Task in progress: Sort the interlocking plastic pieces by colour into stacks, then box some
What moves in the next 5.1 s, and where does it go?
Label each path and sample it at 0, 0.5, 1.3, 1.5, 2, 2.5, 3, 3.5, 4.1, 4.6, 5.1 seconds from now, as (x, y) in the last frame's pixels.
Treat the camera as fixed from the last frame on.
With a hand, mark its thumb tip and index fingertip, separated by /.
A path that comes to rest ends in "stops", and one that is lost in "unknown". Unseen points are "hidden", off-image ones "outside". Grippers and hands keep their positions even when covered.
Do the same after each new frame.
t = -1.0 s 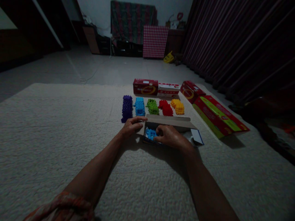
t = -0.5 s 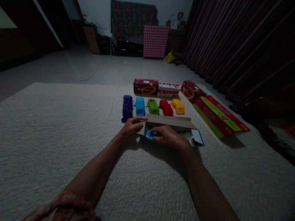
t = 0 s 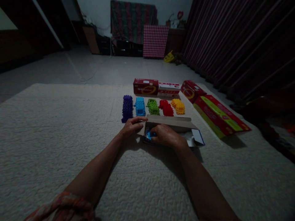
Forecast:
long open cardboard box: (170, 131) (170, 131) (169, 132) (168, 131) (164, 132) (159, 132) (159, 132) (170, 134) (176, 135) (177, 135) (178, 136)
light blue piece with hole: (141, 109) (141, 109) (141, 109) (141, 109) (141, 109) (141, 109) (141, 109) (141, 109) (142, 110) (142, 110) (149, 107)
left hand: (144, 126)/(146, 120) (144, 125)/(146, 120) (143, 125)/(146, 120) (143, 124)/(145, 119) (127, 111)/(128, 111) (126, 111)/(129, 112) (139, 117)/(141, 117) (147, 126)/(150, 127) (138, 110)/(140, 110) (137, 109)/(138, 110) (145, 105)/(145, 103)
right hand: (155, 139)/(151, 139) (155, 138)/(151, 138) (167, 124)/(163, 126) (168, 121)/(163, 120) (148, 107)/(147, 110) (141, 109)/(140, 107) (146, 102)/(144, 100) (184, 129)/(182, 125) (189, 128)/(185, 126) (189, 128)/(185, 127) (192, 128)/(185, 126)

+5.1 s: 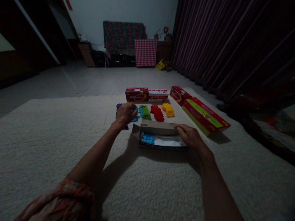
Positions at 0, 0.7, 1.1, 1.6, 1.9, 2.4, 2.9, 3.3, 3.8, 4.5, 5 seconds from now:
long open cardboard box: (163, 136) (165, 137) (166, 136) (164, 138) (159, 143) (115, 144) (108, 140) (110, 137) stops
light blue piece with hole: (139, 112) (164, 139) (161, 142) (119, 141) stops
light blue piece with hole: hidden (133, 115) (133, 115) (133, 115) (133, 115) (133, 115) (133, 115) (133, 115) (133, 115) (133, 116) (120, 119)
left hand: (135, 111)/(135, 109) (159, 135)/(160, 135) (158, 135)/(157, 136) (139, 129)/(138, 123) (134, 129)/(135, 127) (96, 133)/(99, 130) (94, 128)/(98, 128) stops
right hand: (178, 128)/(173, 127) (179, 129)/(172, 128) (178, 129)/(172, 128) (176, 131)/(171, 127) (173, 132)/(167, 130) (137, 131)/(132, 129) (130, 127)/(126, 128) (136, 116)/(132, 116) (134, 115)/(133, 113) (134, 113)/(133, 114) (119, 113)/(119, 113)

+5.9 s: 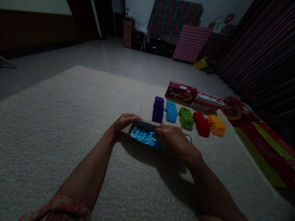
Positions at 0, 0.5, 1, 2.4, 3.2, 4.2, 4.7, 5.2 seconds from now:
light blue solid piece: (171, 114) (171, 114) (171, 114) (173, 115) (158, 131) (171, 144) stops
right hand: (160, 134)/(159, 138) (160, 137)/(158, 141) (181, 115)/(177, 115) (175, 120)/(174, 113) (166, 128)/(163, 129) (175, 138)/(171, 141) (177, 138)/(175, 143) (177, 139)/(173, 142)

